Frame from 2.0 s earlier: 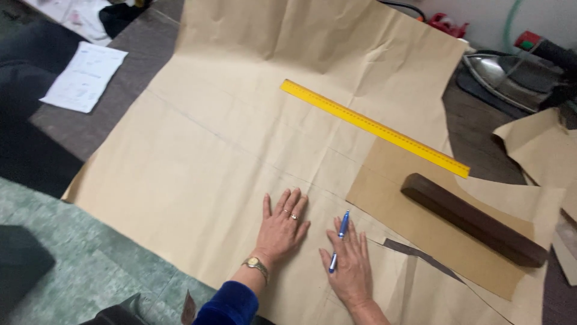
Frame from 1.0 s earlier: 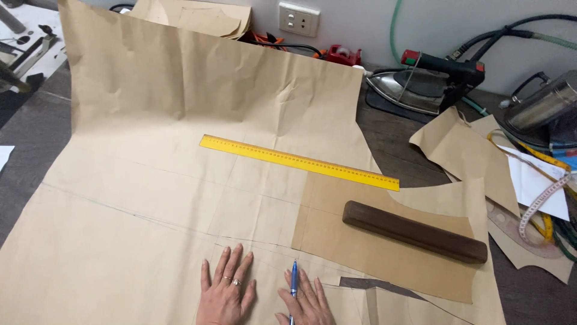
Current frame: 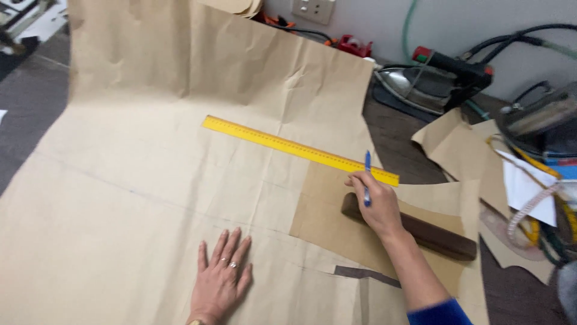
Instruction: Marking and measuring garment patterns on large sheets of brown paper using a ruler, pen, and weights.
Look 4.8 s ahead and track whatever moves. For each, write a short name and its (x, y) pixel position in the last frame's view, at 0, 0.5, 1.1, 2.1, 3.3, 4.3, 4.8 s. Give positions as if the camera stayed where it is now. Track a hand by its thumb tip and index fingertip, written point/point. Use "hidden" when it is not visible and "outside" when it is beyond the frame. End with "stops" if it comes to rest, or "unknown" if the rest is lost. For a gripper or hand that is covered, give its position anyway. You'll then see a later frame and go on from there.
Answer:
yellow ruler: (300, 150) (299, 147) (300, 147) (232, 238) (182, 243) (189, 230) (194, 224)
blue pen: (367, 178) (345, 153) (344, 154) (310, 247) (242, 232) (237, 230) (237, 230)
left hand: (250, 267)/(249, 238) (249, 262)/(248, 233) (248, 261)/(247, 232) (269, 277)/(254, 253) (147, 310)/(153, 304) (185, 259)/(171, 244) (190, 250)/(176, 236)
right hand: (351, 182)/(349, 180) (349, 170)/(337, 158) (352, 169)/(338, 159) (300, 268)/(289, 255) (229, 249)/(230, 219) (224, 248)/(224, 221) (224, 247)/(223, 221)

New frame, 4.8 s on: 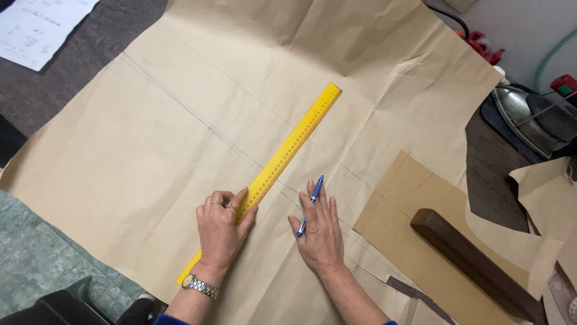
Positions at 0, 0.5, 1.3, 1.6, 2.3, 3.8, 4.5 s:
yellow ruler: (263, 183) (265, 177) (268, 172) stops

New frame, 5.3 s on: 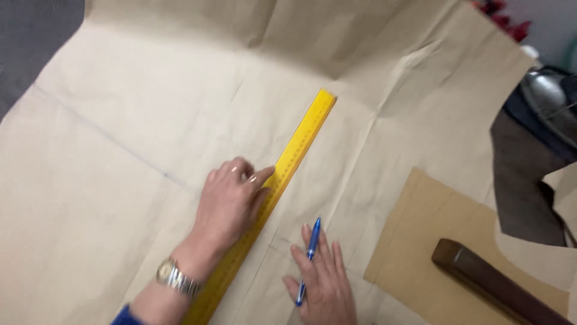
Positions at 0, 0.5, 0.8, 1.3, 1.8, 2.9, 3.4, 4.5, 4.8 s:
yellow ruler: (261, 209) (287, 198) (291, 204) (307, 186) (311, 179) (327, 167) (305, 211) hidden outside
blue pen: (308, 260) (309, 259) (357, 224) (373, 95) (367, 88) (375, 93) (404, 228) outside outside
left hand: (266, 192)/(272, 171) (287, 174)/(308, 134) (285, 179)/(320, 117) (298, 130)/(327, 109) (298, 132)/(330, 107) (301, 130)/(331, 106) (283, 179)/(323, 106) unknown
right hand: (285, 277)/(292, 250) (284, 277)/(292, 250) (346, 227)/(339, 200) (367, 86)/(362, 86) (361, 81)/(357, 84) (366, 91)/(363, 94) (394, 228)/(382, 215) outside outside

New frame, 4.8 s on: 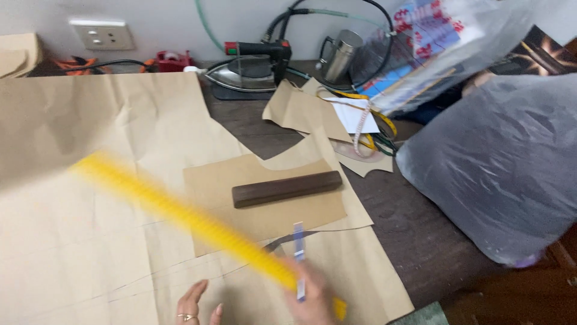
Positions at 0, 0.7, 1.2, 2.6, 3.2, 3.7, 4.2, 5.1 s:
yellow ruler: (212, 231) (389, 216) (382, 217) (344, 191) stops
blue pen: (299, 260) (420, 243) (415, 231) (222, 266) (223, 262) stops
left hand: (218, 306)/(204, 284) (191, 319)/(170, 292) (192, 323)/(170, 291) outside/(167, 297) (191, 322)/(165, 296) (192, 318)/(168, 292) (191, 321)/(168, 294) (190, 324)/(167, 296)
right hand: (286, 288)/(282, 257) (399, 253)/(408, 239) (397, 235)/(406, 223) (209, 294)/(206, 267) (210, 292)/(207, 266) (212, 289)/(210, 263) (212, 291)/(210, 265) (210, 294)/(207, 268)

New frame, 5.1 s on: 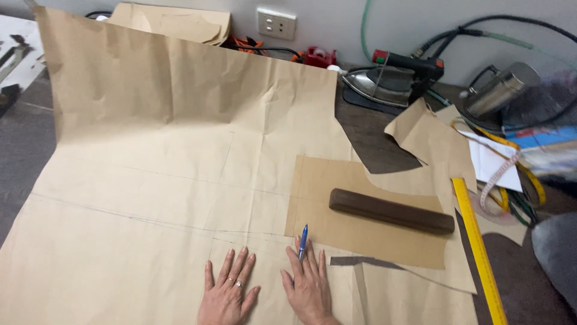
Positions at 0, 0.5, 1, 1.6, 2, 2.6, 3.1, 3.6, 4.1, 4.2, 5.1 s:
blue pen: (302, 248) (297, 248) (283, 222) (265, 206) (265, 204) (264, 207) (268, 205) (267, 204) (265, 203) (265, 203) (227, 162)
left hand: (259, 289)/(253, 256) (254, 284)/(248, 252) (253, 284)/(246, 252) (255, 289)/(243, 255) (164, 238)/(151, 210) (88, 214)/(69, 195) stops
right hand: (282, 272)/(288, 248) (279, 267)/(283, 246) (261, 240)/(270, 216) (245, 227)/(253, 203) (245, 228)/(252, 203) (246, 229)/(252, 205) (249, 228)/(255, 205) (247, 228)/(253, 204) (246, 228)/(251, 203) (246, 228)/(251, 203) (208, 181)/(216, 161)

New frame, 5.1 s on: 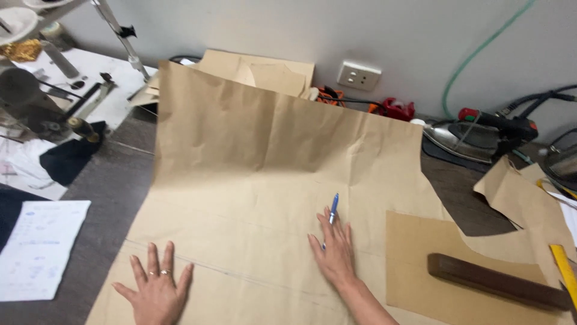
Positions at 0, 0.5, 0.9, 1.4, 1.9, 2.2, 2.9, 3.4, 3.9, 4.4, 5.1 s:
blue pen: (331, 218) (303, 196) stops
large brown paper sheet: (288, 239) (288, 239) (288, 239) (280, 232) (282, 234) (282, 232) (272, 231) (270, 228) stops
stack of brown pattern pieces: (258, 73) (258, 73) (258, 73) (258, 73) (258, 73) (258, 73) (258, 73) (258, 73) (242, 80) (238, 81) (230, 79)
left hand: (192, 265)/(170, 244) (191, 264)/(168, 240) (187, 148)/(164, 108) (198, 102)/(200, 105) (205, 163)/(213, 167) (202, 164)/(211, 168) (241, 134)/(230, 121) (278, 109)/(267, 116) (278, 111)/(257, 115) (251, 98)/(247, 96) (256, 99)/(258, 107)
right hand: (311, 238)/(318, 216) (282, 216)/(292, 197) (282, 216)/(291, 197) (282, 215)/(291, 196) stops

